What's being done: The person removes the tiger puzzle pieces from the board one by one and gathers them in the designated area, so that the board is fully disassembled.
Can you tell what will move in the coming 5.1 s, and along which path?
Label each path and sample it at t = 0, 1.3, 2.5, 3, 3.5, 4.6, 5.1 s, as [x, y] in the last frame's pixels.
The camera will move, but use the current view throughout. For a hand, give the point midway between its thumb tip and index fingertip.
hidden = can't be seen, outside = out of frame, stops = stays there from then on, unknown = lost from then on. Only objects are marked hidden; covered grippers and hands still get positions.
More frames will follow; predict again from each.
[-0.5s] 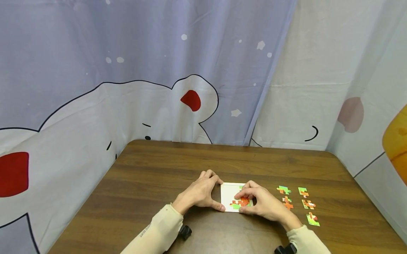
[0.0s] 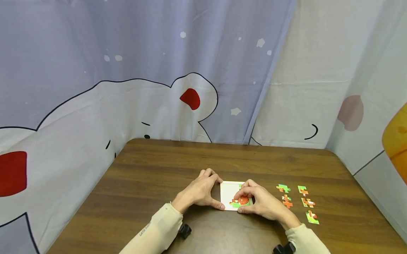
orange and green edge puzzle piece: [235, 204] [236, 202] [244, 191] [262, 184] [283, 187] [290, 211] [288, 213]
right hand: [232, 203] [232, 202] [241, 190] [259, 182] [279, 186] [286, 209] [285, 209]

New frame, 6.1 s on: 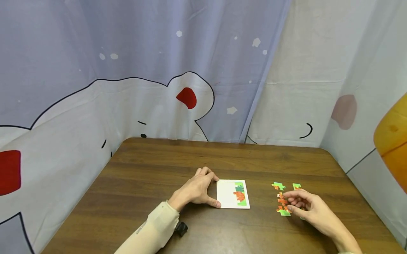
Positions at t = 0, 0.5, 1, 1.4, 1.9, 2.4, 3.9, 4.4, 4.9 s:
right hand: [281, 201] [279, 188] [266, 177] [253, 169] [242, 170] [237, 176] [232, 188] stops

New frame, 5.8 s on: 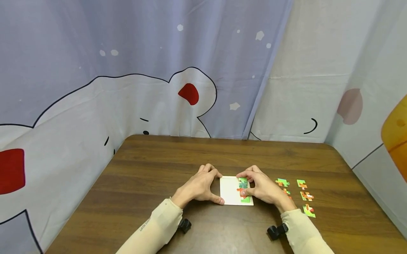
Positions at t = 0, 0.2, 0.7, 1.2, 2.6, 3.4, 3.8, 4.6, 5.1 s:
green and teal corner puzzle piece: [243, 182] [243, 182] [243, 181] [243, 181] [257, 168] [272, 172] [269, 174] [267, 178] [267, 179]
right hand: [235, 184] [236, 184] [237, 182] [239, 180] [253, 167] [268, 171] [265, 173] [263, 177] [263, 178]

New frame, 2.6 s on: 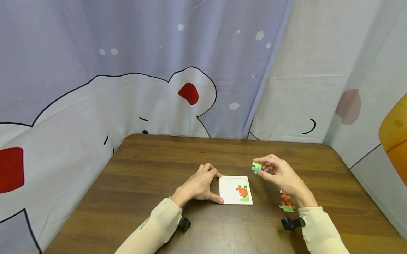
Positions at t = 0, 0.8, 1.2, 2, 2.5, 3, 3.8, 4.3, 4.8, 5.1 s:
green and teal corner puzzle piece: [256, 167] [272, 172] [268, 174] [266, 178] stops
right hand: [252, 167] [267, 170] [264, 173] [262, 177] [262, 178] [262, 177] [264, 170] [262, 163] [253, 168] [248, 172]

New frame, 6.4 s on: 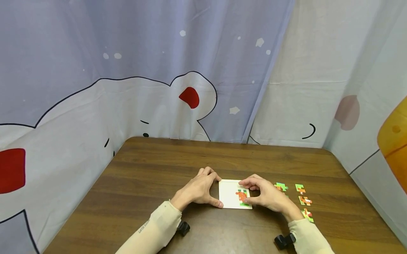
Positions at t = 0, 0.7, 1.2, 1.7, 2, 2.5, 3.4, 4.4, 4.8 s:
orange and teal edge puzzle piece: [242, 194] [242, 194] [242, 193] [242, 193] [242, 191] [248, 184] [264, 175] [266, 190] [266, 193]
right hand: [238, 192] [237, 195] [238, 194] [239, 192] [239, 190] [245, 183] [260, 175] [263, 188] [264, 189]

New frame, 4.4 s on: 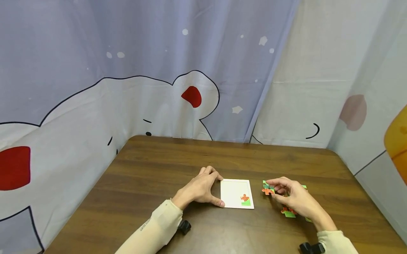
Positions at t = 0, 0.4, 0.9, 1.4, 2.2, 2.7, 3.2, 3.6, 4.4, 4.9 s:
right hand: [265, 188] [266, 189] [266, 192] [266, 191] [261, 183] [244, 188] [243, 194] [241, 198] [240, 201] [240, 201]

